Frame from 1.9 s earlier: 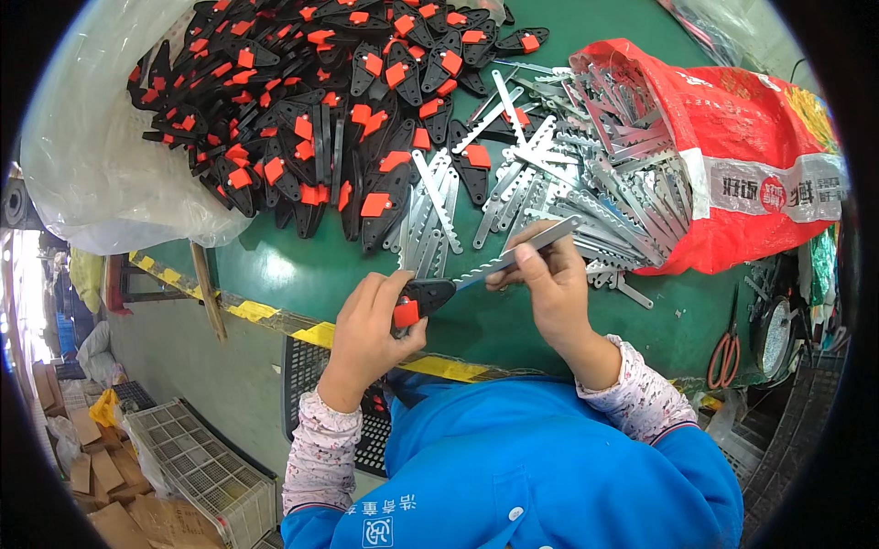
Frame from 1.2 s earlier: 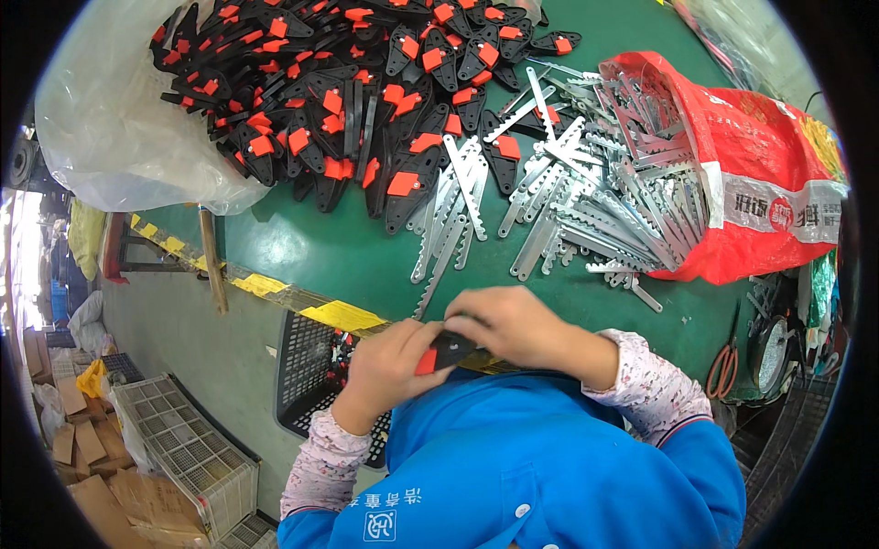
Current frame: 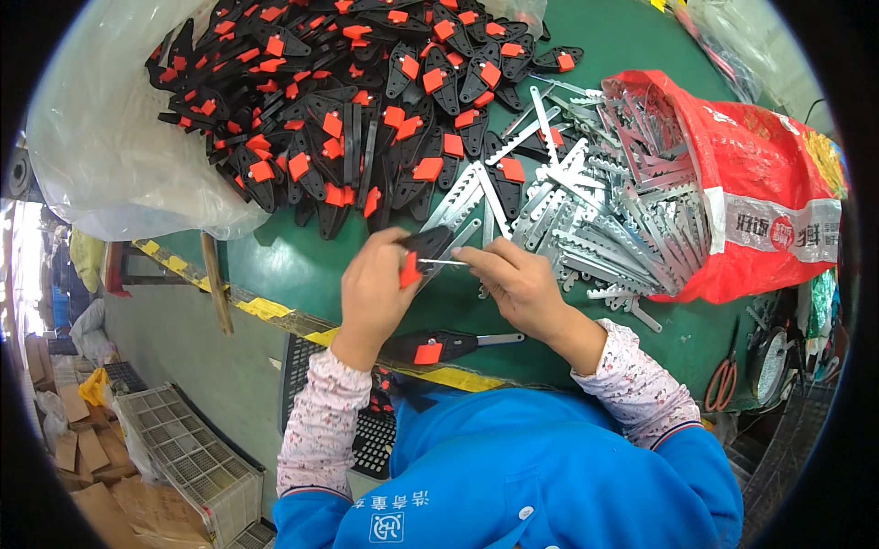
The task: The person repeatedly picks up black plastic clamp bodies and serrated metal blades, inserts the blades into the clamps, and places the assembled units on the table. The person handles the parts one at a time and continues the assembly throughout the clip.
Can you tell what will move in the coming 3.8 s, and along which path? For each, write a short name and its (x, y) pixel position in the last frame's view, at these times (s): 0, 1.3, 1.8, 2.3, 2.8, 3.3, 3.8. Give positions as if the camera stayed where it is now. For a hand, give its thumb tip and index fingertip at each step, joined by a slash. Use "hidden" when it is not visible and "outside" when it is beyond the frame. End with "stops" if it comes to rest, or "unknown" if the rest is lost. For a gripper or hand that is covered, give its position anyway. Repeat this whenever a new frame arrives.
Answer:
black clamp body with red tab: (418, 255) (436, 331) (430, 334) (409, 335) stops
serrated metal blade: (446, 262) hidden (464, 324) (470, 310) stops
black clamp body with red tab: (376, 200) (376, 200) (376, 200) (382, 200) (380, 259) (401, 280) (405, 287)
serrated metal blade: hidden (441, 262) (420, 287) (424, 293) (461, 249) (464, 252) (475, 264)
left hand: (410, 271)/(398, 262) (437, 349)/(429, 307) (441, 345)/(424, 314) (394, 200)/(355, 204) (369, 282)/(357, 267) (379, 296)/(374, 284) (388, 298)/(399, 255)
right hand: (471, 277)/(458, 254) (456, 319)/(446, 299) (431, 294)/(430, 289) (445, 284)/(430, 278) (465, 257)/(462, 241) (470, 262)/(471, 249) (481, 276)/(477, 261)

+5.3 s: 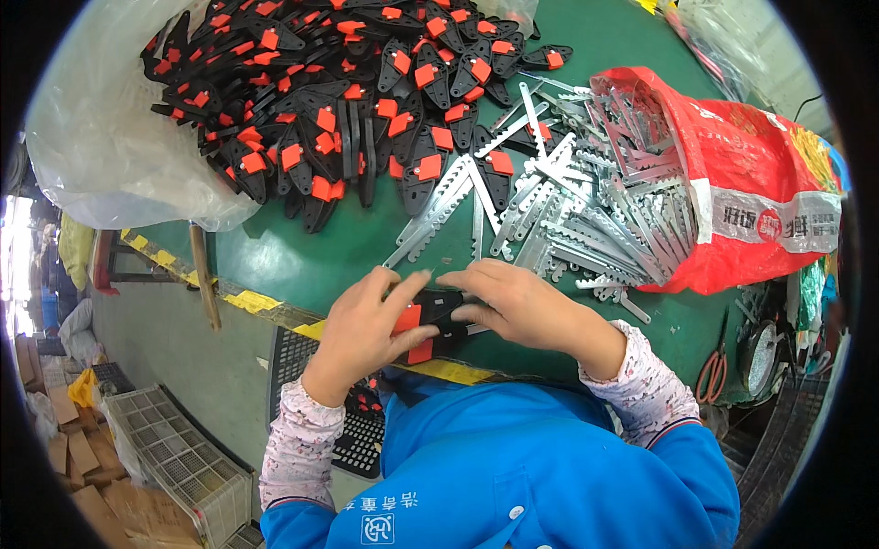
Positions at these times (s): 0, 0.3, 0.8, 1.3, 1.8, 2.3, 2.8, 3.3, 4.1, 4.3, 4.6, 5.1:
black clamp body with red tab: (423, 312) (421, 325) (410, 333) stops
black clamp body with red tab: (422, 173) (422, 173) (423, 167) (402, 217) (421, 248) (408, 269) (425, 276) (421, 310) (413, 301) stops
serrated metal blade: hidden hidden (488, 223) (505, 231) (523, 231) (512, 232) (491, 257) (471, 299) stops
black clamp body with red tab: (496, 166) (496, 166) (496, 166) (496, 166) (496, 166) (496, 166) (496, 166) (484, 170) (404, 263) (403, 265) (408, 259) (414, 263)
serrated metal blade: hidden hidden hidden hidden hidden hidden hidden hidden (452, 214) (509, 206) (509, 219) (492, 231)
left hand: (430, 332)/(417, 277) (435, 346)/(427, 300) (431, 179)/(391, 172) (364, 234)/(364, 230) (395, 259)/(398, 236) (401, 284)/(392, 263) (425, 296)/(424, 251) (426, 324)/(418, 294) (405, 286)/(402, 233) (402, 289)/(400, 235) (410, 284)/(406, 227) (414, 291)/(409, 235)
right hand: (459, 320)/(447, 290) (438, 243)/(427, 229) (480, 237)/(480, 221) (510, 229)/(508, 223) (545, 214)/(541, 212) (536, 214)/(531, 213) (467, 260)/(468, 260) (478, 188)/(497, 159) (460, 237)/(480, 232) (484, 211)/(485, 208) (479, 222)/(482, 221) (518, 199)/(484, 216)

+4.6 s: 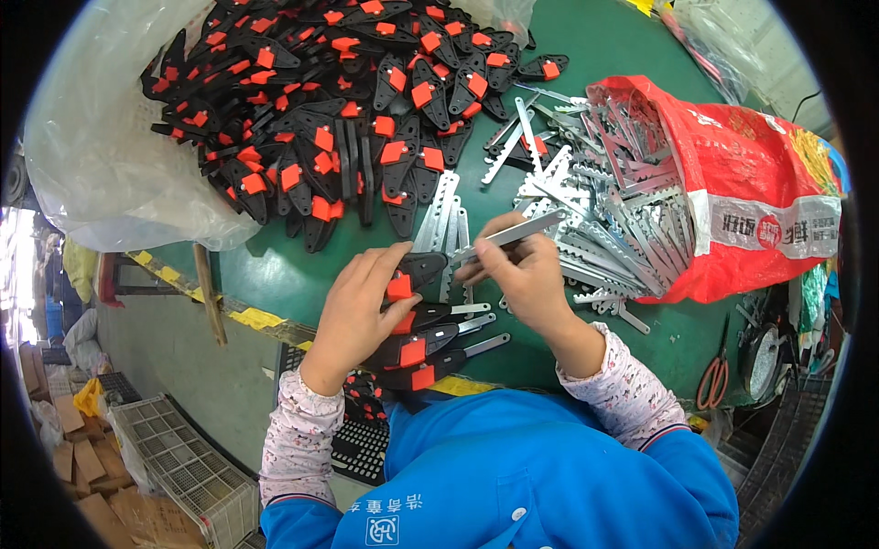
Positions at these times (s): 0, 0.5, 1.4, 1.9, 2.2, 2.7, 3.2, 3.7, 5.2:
black clamp body with red tab: (422, 373) (422, 373) (422, 373) (440, 362) (451, 355) hidden hidden hidden hidden
black clamp body with red tab: (409, 277) (415, 281) (427, 313) (459, 326) (450, 320) hidden hidden hidden hidden
serrated metal blade: (508, 236) (491, 249) (504, 287) (497, 303) (465, 303) hidden hidden hidden hidden
black clamp body with red tab: (532, 148) (532, 148) (532, 148) (532, 148) (532, 148) (532, 148) (513, 160) (441, 249) (419, 330)
serrated metal blade: hidden hidden hidden hidden hidden hidden hidden (390, 276) (477, 302)
serrated metal blade: hidden hidden (529, 133) (529, 133) (529, 133) (529, 133) (498, 125) (409, 241) (456, 202)
left hand: (412, 301)/(406, 245) (416, 307)/(410, 253) (424, 339)/(422, 285) (477, 353)/(458, 295) (467, 364)/(454, 295) (354, 389)/(337, 343) (448, 266)/(448, 236) (412, 272)/(408, 257) (416, 350)/(410, 306)
right hand: (478, 240)/(481, 238) (516, 218)/(483, 234) (516, 274)/(490, 282) (478, 316)/(478, 313) (475, 309)/(475, 283) (439, 266)/(429, 260) (513, 181)/(528, 153) (458, 263)/(449, 234) (483, 309)/(490, 291)

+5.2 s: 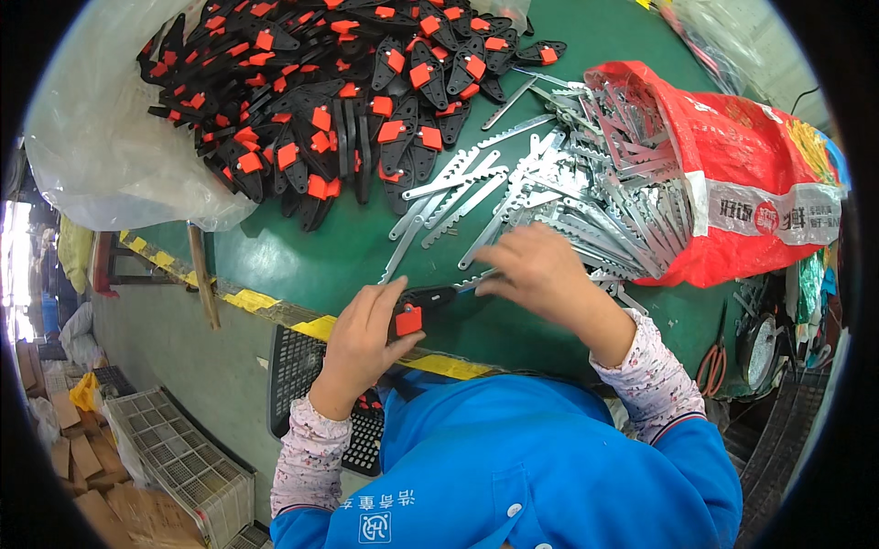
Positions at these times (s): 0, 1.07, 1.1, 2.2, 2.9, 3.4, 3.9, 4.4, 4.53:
black clamp body with red tab: (415, 309) (391, 344) stops
serrated metal blade: (474, 281) (465, 312) stops
serrated metal blade: (453, 183) (453, 183) (453, 183) (453, 183) (453, 183) (433, 198) (458, 206) (446, 226) (450, 247)
black clamp body with red tab: (317, 196) (318, 192) (320, 192) (367, 285) (398, 300) (388, 310) stops
serrated metal blade: hidden (378, 268) (380, 264) (435, 252) (452, 282) (439, 296) stops
black clamp body with red tab: hidden hidden hidden (289, 232) (289, 232) (289, 232) (300, 269) (361, 278) (375, 276)
left hand: (412, 332)/(406, 285) (333, 201)/(299, 190) (335, 206)/(301, 192) (377, 313)/(360, 260) (405, 318)/(396, 273) (394, 309)/(378, 274) (315, 283)/(294, 246) (375, 305)/(361, 252) (386, 303)/(371, 253)
right hand: (480, 289)/(487, 270) (428, 265)/(418, 254) (432, 262)/(423, 251) (464, 264)/(467, 251) (436, 246)/(435, 221) (460, 200)/(452, 184) (465, 192)/(460, 193) (439, 225)/(434, 222) (427, 253)/(425, 249)

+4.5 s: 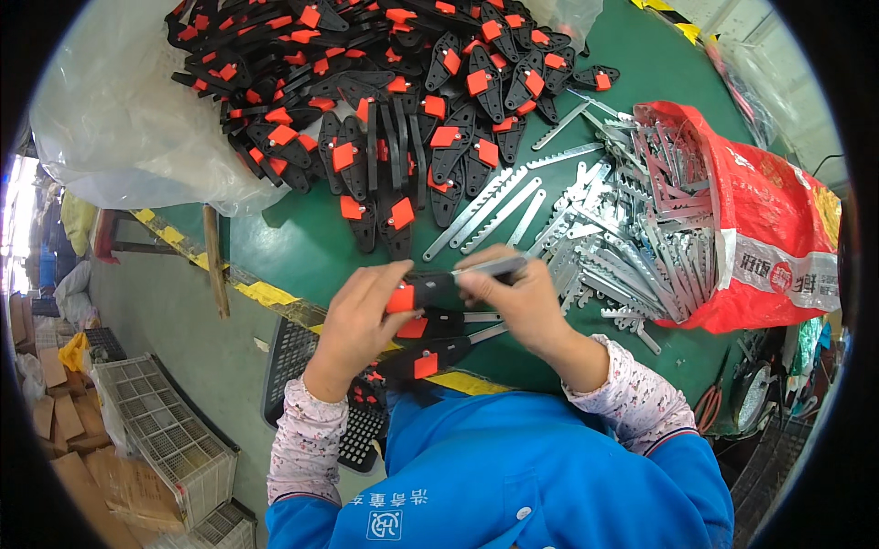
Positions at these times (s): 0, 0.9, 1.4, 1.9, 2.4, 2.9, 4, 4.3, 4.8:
serrated metal blade: (490, 268) (466, 343) (466, 343) (466, 343) (466, 343) (466, 343) hidden hidden hidden
black clamp body with red tab: (416, 294) (409, 345) (409, 345) (409, 345) (409, 345) hidden hidden hidden hidden
black clamp body with red tab: (444, 187) (440, 205) (430, 250) (411, 259) (408, 282) (425, 300) hidden hidden hidden
serrated metal blade: hidden hidden hidden (480, 296) (515, 228) (502, 257) (457, 329) stops
black clamp body with red tab: (450, 139) (438, 164) (453, 238) (453, 238) (453, 238) (453, 238) (437, 288) (410, 297) (411, 285)
left hand: (414, 314)/(407, 263) (421, 317)/(415, 290) (442, 280)/(413, 223) (405, 264)/(402, 231) (403, 291)/(403, 258) (430, 324)/(424, 266) (415, 299)/(437, 250) (402, 310)/(408, 253) (409, 304)/(405, 243)
right hand: (467, 272)/(462, 266) (428, 221)/(433, 170) (449, 278)/(441, 256) (505, 278)/(488, 267) (531, 214)/(519, 210) (494, 254)/(473, 254) (491, 246)/(513, 232) (489, 201)/(508, 181) (481, 221)/(498, 207)

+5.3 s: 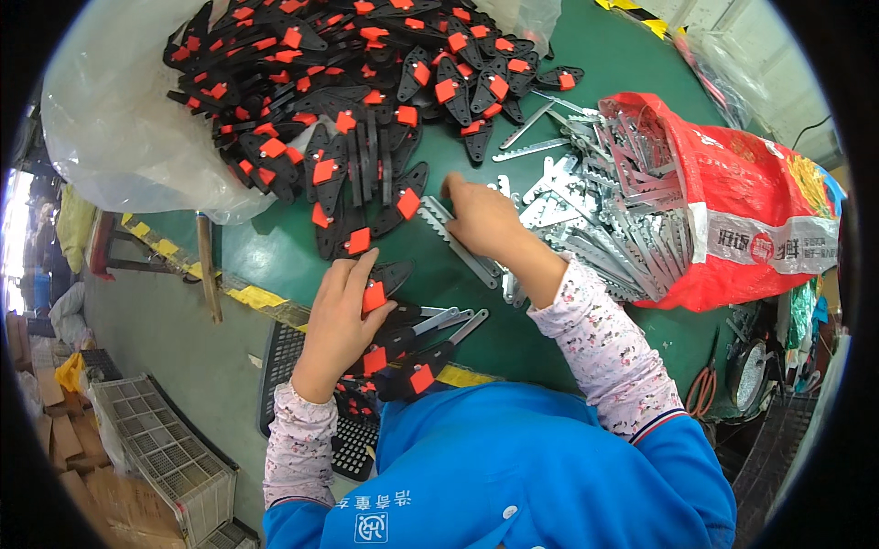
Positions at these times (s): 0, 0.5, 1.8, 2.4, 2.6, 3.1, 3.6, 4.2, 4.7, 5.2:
serrated metal blade: (460, 248) (455, 226) hidden hidden hidden hidden hidden hidden hidden hidden
black clamp body with red tab: (353, 239) (353, 239) (353, 239) (350, 275) (350, 283) (359, 295) (358, 286) (399, 310) (417, 331) (417, 331)
serrated metal blade: hidden hidden (432, 222) (432, 245) (430, 244) (429, 268) (437, 274) (457, 298) (472, 314) (472, 314)
black clamp body with red tab: (401, 200) (401, 200) (401, 200) (401, 200) (401, 200) (401, 200) (401, 200) (401, 200) (401, 200) (396, 225)
serrated metal blade: hidden hidden hidden (433, 229) (433, 229) (433, 229) (433, 229) (433, 229) (436, 228) (449, 221)
left hand: (386, 309)/(375, 253) (388, 312)/(368, 264) (356, 304)/(327, 274) (348, 288)/(337, 271) (330, 289)/(336, 255) (362, 314)/(353, 273) (353, 304)/(349, 262) (401, 332)/(403, 285) (433, 323)/(414, 291) (393, 251)/(377, 214)
right hand: (448, 219)/(452, 204) (474, 202)/(469, 195) (451, 245)/(461, 231) (459, 261)/(464, 252) (460, 254)/(459, 248) (454, 278)/(450, 265) (455, 280)/(455, 274) (444, 310)/(446, 294) (445, 258)/(457, 245) (473, 239)/(475, 239)

